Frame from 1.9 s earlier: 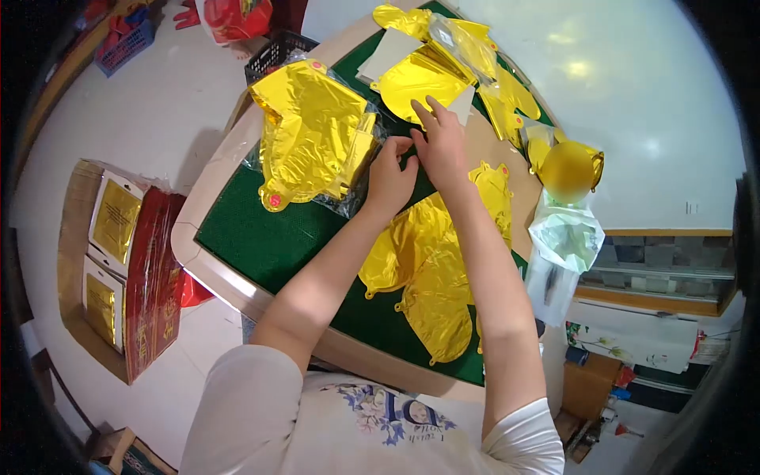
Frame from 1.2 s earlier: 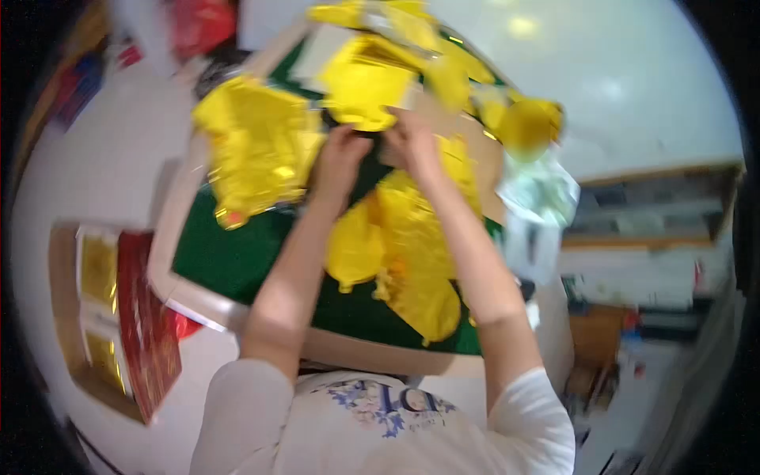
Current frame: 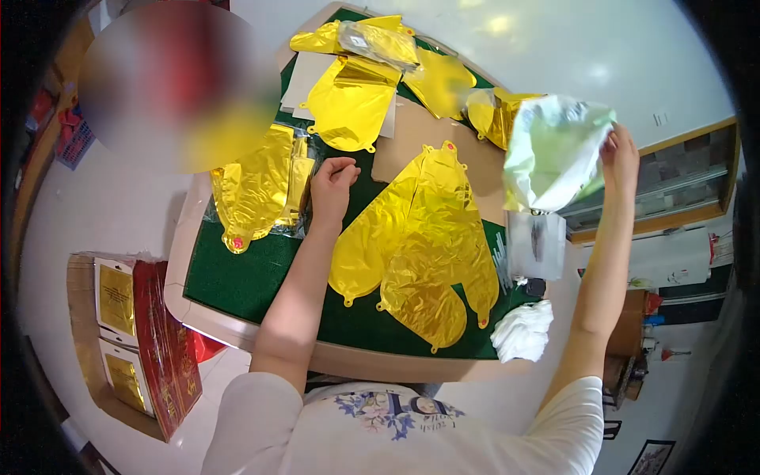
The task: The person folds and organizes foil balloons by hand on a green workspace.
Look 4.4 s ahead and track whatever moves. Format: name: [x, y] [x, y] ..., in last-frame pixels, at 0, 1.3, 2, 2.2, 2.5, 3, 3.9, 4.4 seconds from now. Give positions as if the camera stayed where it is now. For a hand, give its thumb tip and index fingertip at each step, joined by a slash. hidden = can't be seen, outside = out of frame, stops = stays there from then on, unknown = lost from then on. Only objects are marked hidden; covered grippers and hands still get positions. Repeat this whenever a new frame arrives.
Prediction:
white and green plastic bag: [556, 152] [403, 112] [402, 122] [409, 132] [419, 154] [435, 167] [443, 162] [430, 154]
left hand: [352, 166]/[353, 161] [361, 157]/[350, 140] [363, 161]/[366, 153] [368, 163]/[378, 153] [365, 162]/[386, 156] [371, 163]/[390, 162] [371, 165]/[389, 163] [355, 137]/[375, 124]
right hand: [614, 122]/[611, 124] [413, 144]/[413, 128] [389, 117]/[392, 98] [399, 111]/[400, 98] [408, 159]/[410, 141] [443, 144]/[444, 154] [497, 248]/[509, 240] [493, 284]/[498, 271]

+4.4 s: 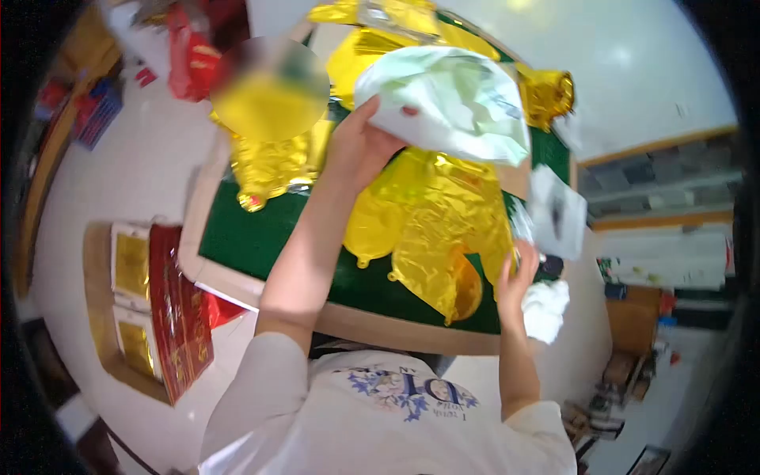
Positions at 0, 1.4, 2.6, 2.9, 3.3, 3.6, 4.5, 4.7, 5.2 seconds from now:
white and green plastic bag: [444, 103] [348, 9] [397, 206] [365, 255] [331, 257] [314, 260] [347, 306] [337, 303] [374, 287]
left hand: [373, 95]/[393, 84] outside [380, 203]/[400, 173] [320, 265]/[334, 211] [270, 273]/[264, 223] [230, 255]/[179, 191] [298, 255]/[282, 225] [266, 267]/[256, 246] [268, 278]/[282, 261]
right hand: [511, 256]/[517, 243] [474, 302]/[480, 290] [497, 289]/[507, 272] [434, 260]/[461, 214] [422, 293]/[428, 251] [390, 330]/[362, 297] [418, 284]/[434, 252] [426, 291]/[430, 270] [483, 247]/[481, 234]

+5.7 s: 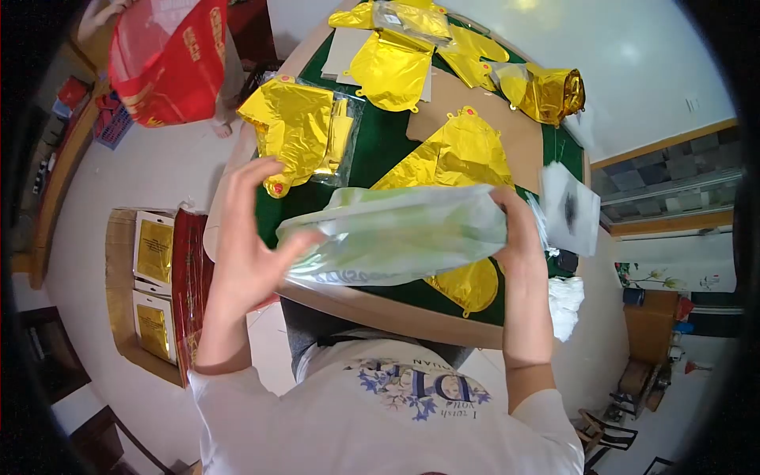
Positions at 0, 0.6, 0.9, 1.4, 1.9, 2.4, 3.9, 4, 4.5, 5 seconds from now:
white and green plastic bag: [394, 235] [349, 243] [355, 244] [381, 185] [409, 29] [380, 1] stops
left hand: [313, 225]/[294, 179] [299, 190]/[294, 191] [312, 199]/[307, 200] [280, 113]/[291, 85] [338, 119]/[329, 117] [360, 122]/[352, 118] [419, 186]/[429, 170] stops
right hand: [492, 190]/[476, 190] [396, 307]/[392, 284] [359, 262]/[354, 240] [468, 177]/[469, 171] [463, 20]/[466, 25] [464, 48]/[482, 48] [529, 235]/[534, 223] [532, 228]/[537, 219] [561, 221]/[567, 211] [532, 198]/[539, 195]

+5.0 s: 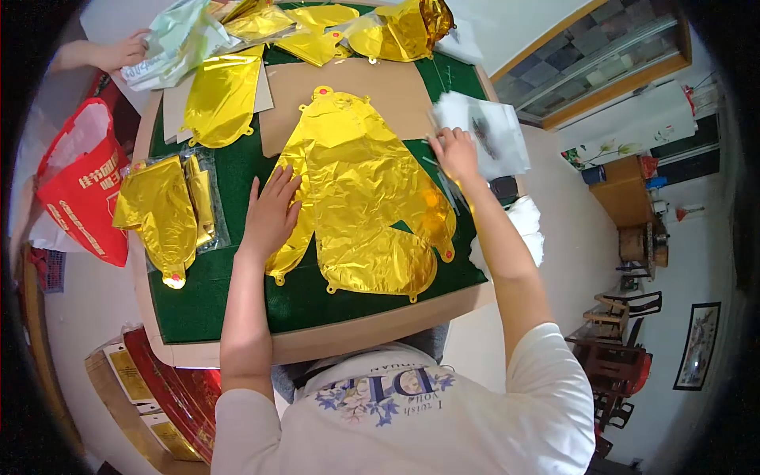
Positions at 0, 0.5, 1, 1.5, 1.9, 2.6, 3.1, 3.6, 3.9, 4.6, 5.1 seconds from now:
bunch of translucent straws: [444, 178] [443, 174] [454, 184] [454, 184] [443, 174] [451, 180] [444, 166] [453, 173] [453, 172] [439, 163] [452, 173]
right hand: [431, 143]/[439, 136] [455, 181]/[463, 177] [491, 188]/[487, 172] [480, 178]/[478, 160] [466, 192]/[461, 182] [491, 192]/[485, 181] [449, 191]/[454, 178] [459, 213]/[469, 217] [448, 204]/[454, 205] [442, 150]/[449, 151] [486, 198]/[489, 195]

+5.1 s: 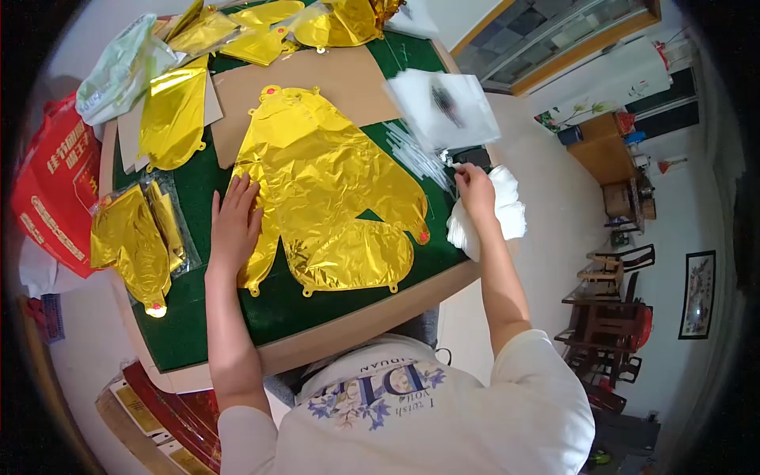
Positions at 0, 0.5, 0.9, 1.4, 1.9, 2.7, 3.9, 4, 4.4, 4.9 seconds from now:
large gold foil letter balloon: [322, 190] [322, 190] [322, 190] [322, 190] [307, 192] stops
right hand: [455, 176]/[459, 172] [436, 146]/[442, 146] [411, 130]/[420, 112] [415, 129]/[429, 116] [346, 190]/[339, 167] [384, 203]/[376, 183] [353, 183]/[345, 162] [354, 184]/[345, 163] [356, 184]/[348, 162] [392, 185]/[382, 164]

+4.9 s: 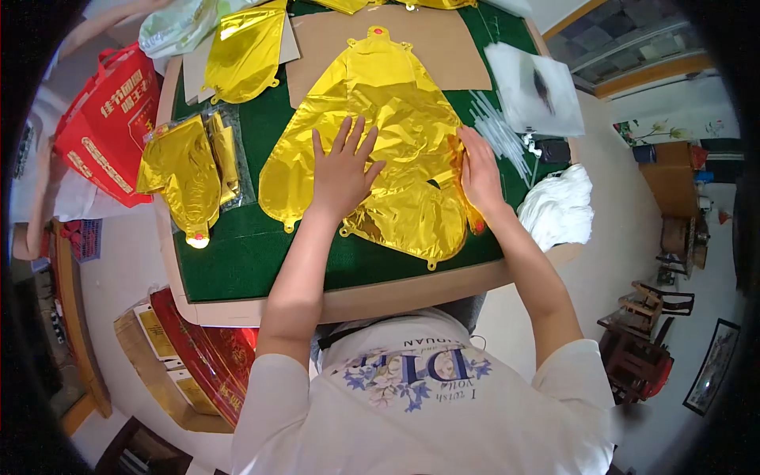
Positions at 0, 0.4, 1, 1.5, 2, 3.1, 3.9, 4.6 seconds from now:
right hand: [469, 155]/[462, 131] [467, 157]/[458, 134] [464, 154]/[455, 133] [461, 193]/[463, 188] [463, 211]/[473, 206] [438, 152]/[435, 131] [436, 152]/[432, 130] [441, 129]/[435, 113]

